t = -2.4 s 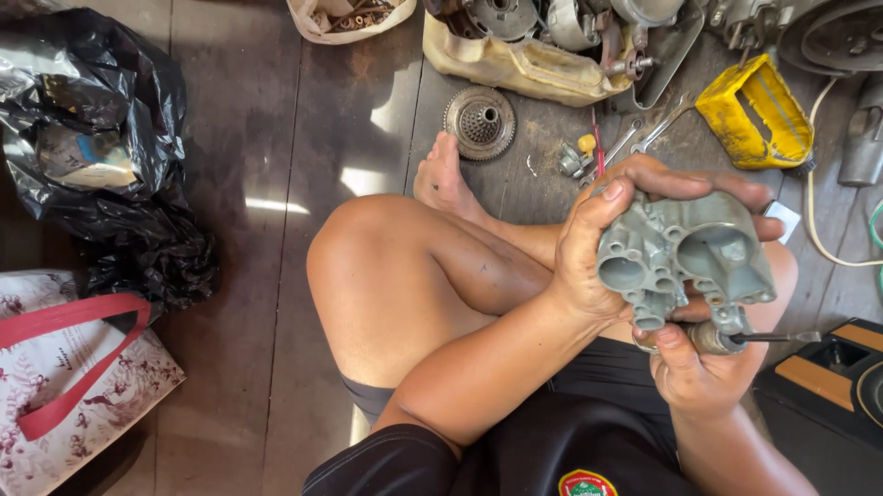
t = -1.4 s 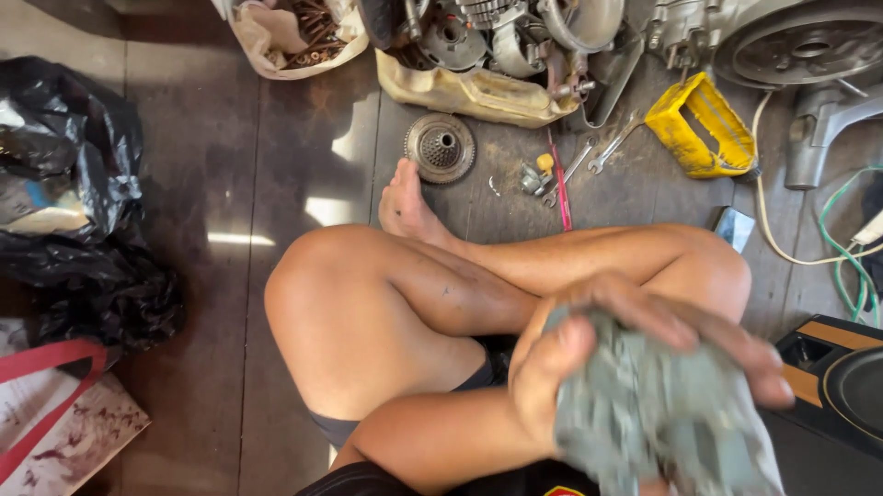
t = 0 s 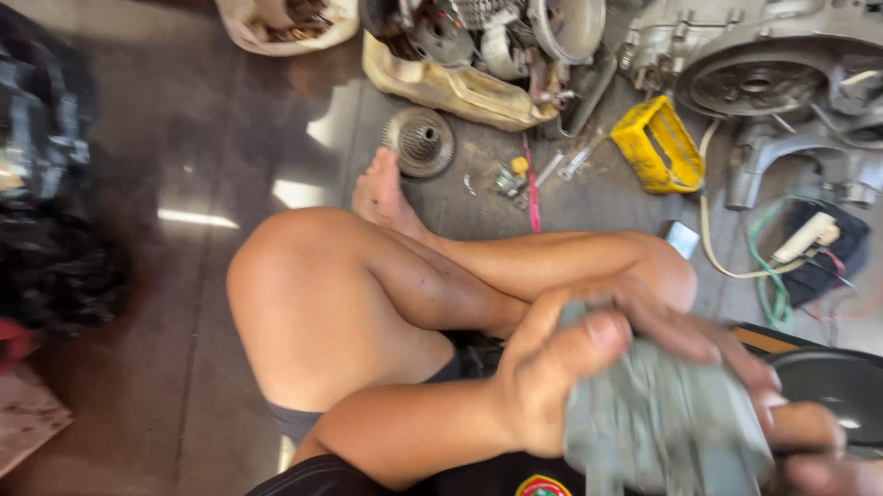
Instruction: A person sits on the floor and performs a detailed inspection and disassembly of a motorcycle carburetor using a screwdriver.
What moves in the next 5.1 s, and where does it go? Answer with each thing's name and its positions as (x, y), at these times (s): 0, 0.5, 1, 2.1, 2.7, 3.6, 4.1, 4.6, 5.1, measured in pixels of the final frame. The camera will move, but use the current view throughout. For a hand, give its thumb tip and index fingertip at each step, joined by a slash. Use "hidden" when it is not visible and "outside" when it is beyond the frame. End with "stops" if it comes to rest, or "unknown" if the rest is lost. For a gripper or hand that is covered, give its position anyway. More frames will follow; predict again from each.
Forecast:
gray metal carburetor body: (662, 413) (619, 449) (633, 450) (593, 245) (598, 253) (585, 236) (585, 220) (563, 211) (569, 225)
screwdriver with worn brown handle: hidden hidden hidden (612, 367) (607, 314) (606, 362) (636, 309) (718, 349) (578, 345)
left hand: (593, 323)/(664, 348) (590, 395)/(654, 431) (607, 393)/(678, 439) (573, 202)/(607, 204) (602, 214)/(607, 228) (553, 198)/(593, 195) (568, 203)/(595, 193) (519, 162)/(555, 165) (527, 182)/(564, 178)

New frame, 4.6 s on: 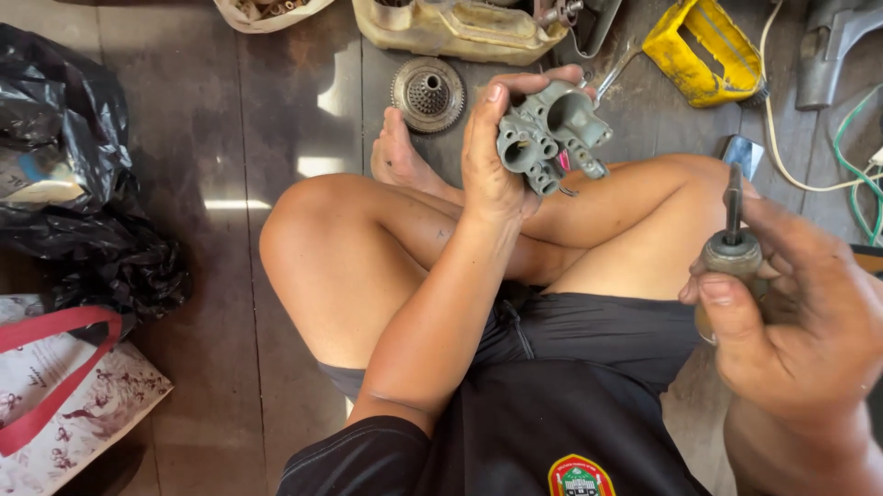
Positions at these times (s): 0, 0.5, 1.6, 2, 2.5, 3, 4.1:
gray metal carburetor body: (552, 138) (559, 152) (580, 140) (577, 141) (570, 159) (615, 359) (529, 144)
screwdriver with worn brown handle: (730, 262) (574, 276) (563, 270) (553, 278) (738, 222) (693, 227) (828, 159)
left hand: (498, 91)/(537, 87) (507, 111)/(546, 99) (529, 101)/(565, 76) (525, 102)/(566, 77) (517, 125)/(569, 88) (539, 327)/(640, 317) (463, 108)/(510, 78)
right hand: (697, 271)/(742, 202) (560, 294)/(558, 230) (557, 287)/(557, 242) (547, 296)/(548, 249) (786, 197)/(754, 152) (706, 235)/(698, 180) (858, 282)/(855, 273)

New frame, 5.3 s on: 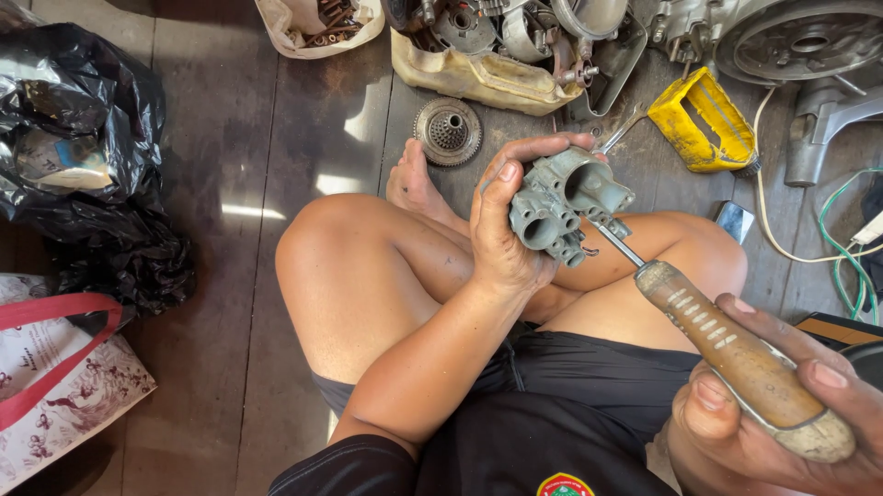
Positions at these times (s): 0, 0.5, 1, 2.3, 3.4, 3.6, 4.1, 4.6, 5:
gray metal carburetor body: (566, 204) (571, 206) (573, 211) (575, 211) (597, 219) (600, 239) (615, 260) stops
screwdriver with worn brown handle: (704, 328) (705, 324) (695, 333) (665, 340) (723, 310) (735, 328) (801, 411) (702, 401) (689, 402)
left hand: (516, 170)/(560, 146) (519, 177)/(562, 149) (518, 183)/(563, 159) (520, 176)/(567, 155) (554, 192)/(594, 174) (569, 201)/(609, 188) (573, 225)/(615, 207) stops
right hand: (726, 363)/(831, 360) (706, 358)/(830, 354) (683, 364)/(824, 376) (716, 450)/(742, 380) (729, 363)/(788, 323) (751, 366)/(851, 366) (781, 451)/outside (689, 462)/outside outside/(735, 440)

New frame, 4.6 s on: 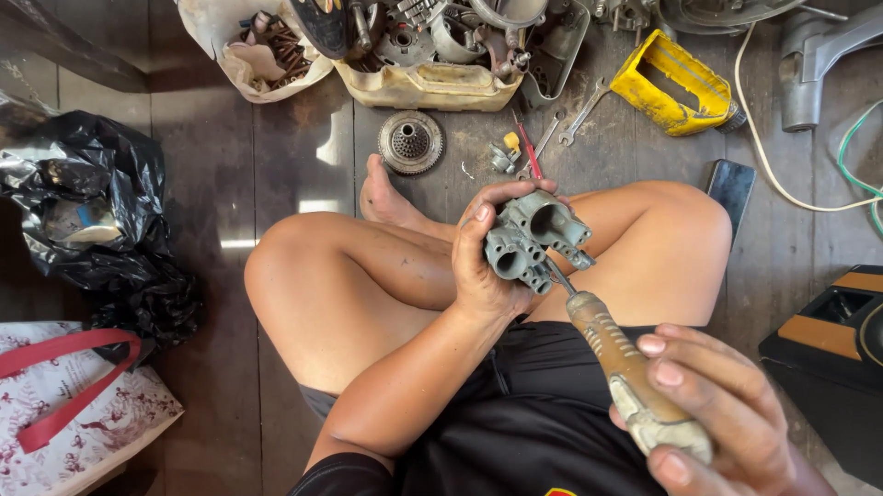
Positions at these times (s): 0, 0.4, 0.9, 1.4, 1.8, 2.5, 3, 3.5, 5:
gray metal carburetor body: (534, 240) (533, 241) (535, 242) (537, 242) (532, 237) (532, 236) (519, 220) (522, 218) (529, 216)
screwdriver with worn brown handle: (617, 355) (622, 362) (614, 369) (619, 351) (636, 325) (632, 304) (606, 249) (587, 195) (585, 197)
left hand: (487, 212)/(525, 188) (486, 213)/(525, 189) (487, 211)/(529, 191) (491, 213)/(533, 193) (487, 213)/(524, 193) (494, 210)/(526, 188) (475, 194)/(506, 173) (477, 188)/(507, 172) (480, 182)/(517, 169)
right hand: (624, 421)/(656, 454) (636, 478)/(662, 393) (624, 424)/(648, 415) (623, 452)/(699, 381) (668, 382)/(725, 392) (647, 378)/(694, 339) (641, 308)/(682, 255) (659, 205)/(664, 147) (624, 204)/(664, 159)

